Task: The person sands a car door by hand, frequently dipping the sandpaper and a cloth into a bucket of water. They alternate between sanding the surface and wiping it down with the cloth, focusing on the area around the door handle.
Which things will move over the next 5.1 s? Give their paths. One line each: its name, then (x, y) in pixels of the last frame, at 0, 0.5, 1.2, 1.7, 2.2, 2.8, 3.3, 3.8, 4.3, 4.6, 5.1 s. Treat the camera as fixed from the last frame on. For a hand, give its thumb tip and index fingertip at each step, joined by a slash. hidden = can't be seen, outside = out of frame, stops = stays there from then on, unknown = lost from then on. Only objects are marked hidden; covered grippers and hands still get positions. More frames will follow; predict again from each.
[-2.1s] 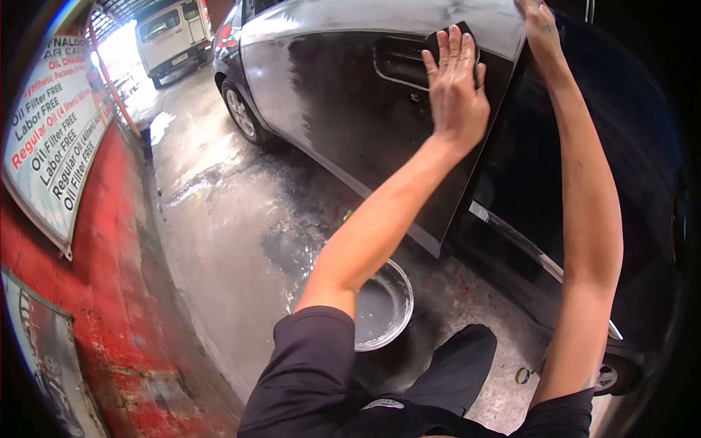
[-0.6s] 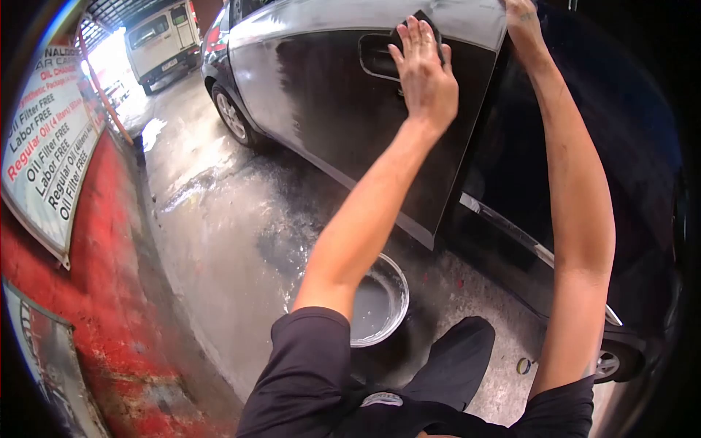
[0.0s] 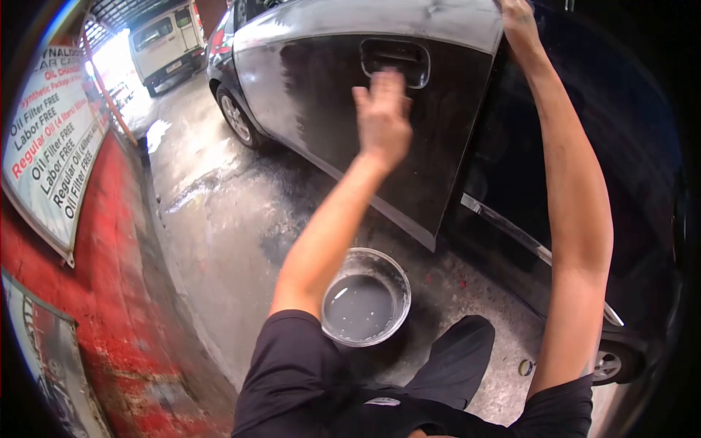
black sandpaper: (388, 88) (369, 77) (391, 84) (368, 78) (381, 72) (399, 88) (451, 61) (456, 47) (487, 71) (460, 130) (391, 111)
left hand: (407, 101)/(398, 75) (382, 88)/(378, 69) (397, 92)/(399, 73) (378, 82)/(376, 63) (399, 74)/(391, 54) (410, 94)/(408, 75) (475, 70)/(453, 36) (479, 79)/(461, 41) (505, 95)/(489, 50) (477, 149)/(465, 109) (409, 111)/(382, 90)

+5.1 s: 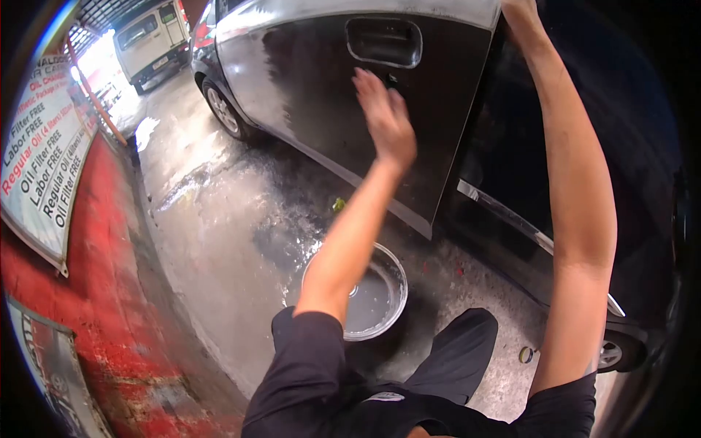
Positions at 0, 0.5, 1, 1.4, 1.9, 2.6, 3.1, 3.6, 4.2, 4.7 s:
black sandpaper: (379, 94) (351, 74) (344, 86) (343, 130) (348, 143) (419, 166) (434, 193) (396, 169) (358, 146) (355, 171)
primed car door: (331, 94) (328, 97) (324, 99) (326, 104) (332, 112) (336, 113) (337, 108) (336, 110) (335, 113) (334, 122)
left hand: (399, 93)/(369, 72) (367, 66)/(340, 55) (355, 76)/(328, 72) (346, 120)/(331, 120) (359, 137)/(339, 139) (445, 172)/(408, 147) (465, 199)/(436, 167) unknown

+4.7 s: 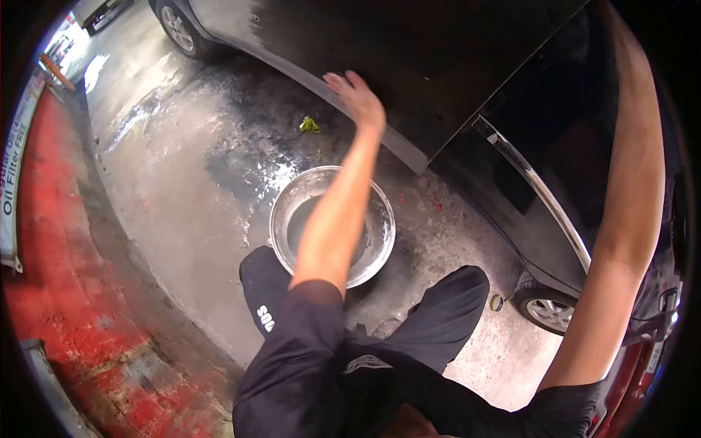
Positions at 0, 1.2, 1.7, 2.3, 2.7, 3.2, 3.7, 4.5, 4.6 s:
black sandpaper: (345, 84) outside outside outside (394, 58) (365, 129) (347, 174) (348, 188) (348, 190)
primed car door: (329, 20) outside outside outside outside outside outside outside outside
left hand: (359, 77)/(336, 77) (455, 14)/outside outside outside (402, 63)/(395, 61) (332, 244)/(331, 242) (346, 164)/(348, 158) unknown

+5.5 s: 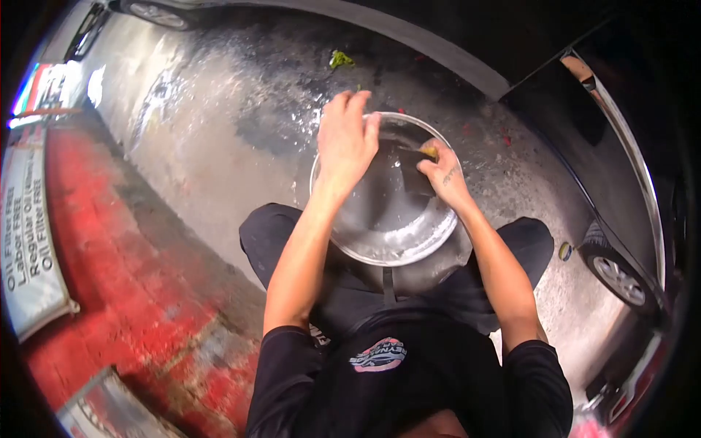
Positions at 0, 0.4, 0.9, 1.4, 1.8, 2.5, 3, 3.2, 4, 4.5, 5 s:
black sandpaper: (417, 171) (403, 177) hidden hidden hidden hidden hidden hidden hidden hidden hidden
left hand: (376, 115)/(363, 94) (382, 122)/(378, 118) (379, 123)/(376, 118) (378, 122)/(376, 118) (382, 120)/(380, 115) (385, 122)/(387, 117) stops
right hand: (420, 167)/(418, 155) (405, 185)/(402, 174) unknown

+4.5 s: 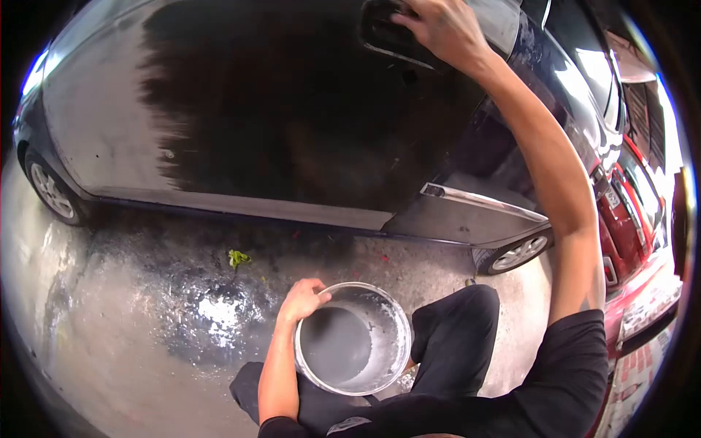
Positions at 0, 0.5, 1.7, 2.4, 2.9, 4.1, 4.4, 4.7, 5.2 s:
black sandpaper: (407, 15) (412, 20) (422, 32) (420, 30) (461, 38) (448, 70) (451, 65) (452, 62) (457, 39)
right hand: (406, 16)/(420, 11) (399, 20)/(415, 13) (415, 34)/(430, 27) (416, 34)/(426, 24) (440, 32)/(460, 31) (437, 54)/(454, 52) (439, 46)/(460, 49) (444, 44)/(462, 46) (445, 35)/(461, 27)

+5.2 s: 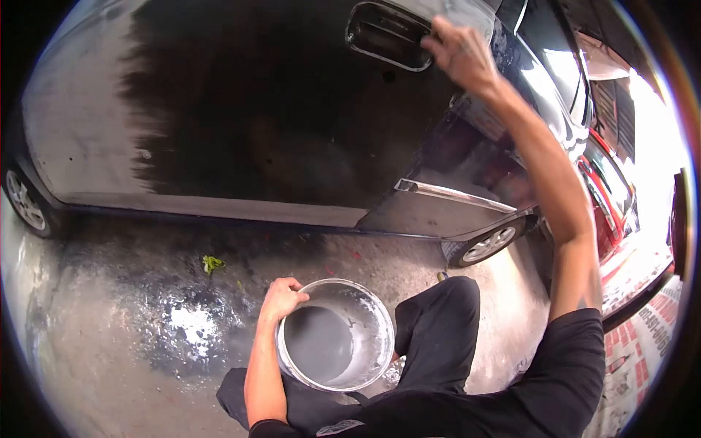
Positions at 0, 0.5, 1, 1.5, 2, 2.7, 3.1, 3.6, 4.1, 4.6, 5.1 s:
black sandpaper: (435, 44) (434, 35) (462, 39) (438, 38) (436, 38) (430, 34) (426, 29) (433, 34) (441, 43) (436, 76) (441, 81)
right hand: (424, 40)/(439, 32) (431, 38)/(445, 37) (450, 40)/(460, 38) (432, 34)/(447, 33) (427, 33)/(441, 33) (421, 30)/(435, 31) (416, 26)/(432, 24) (425, 32)/(442, 30) (427, 35)/(443, 35) (423, 42)/(438, 39) (428, 45)/(445, 47)

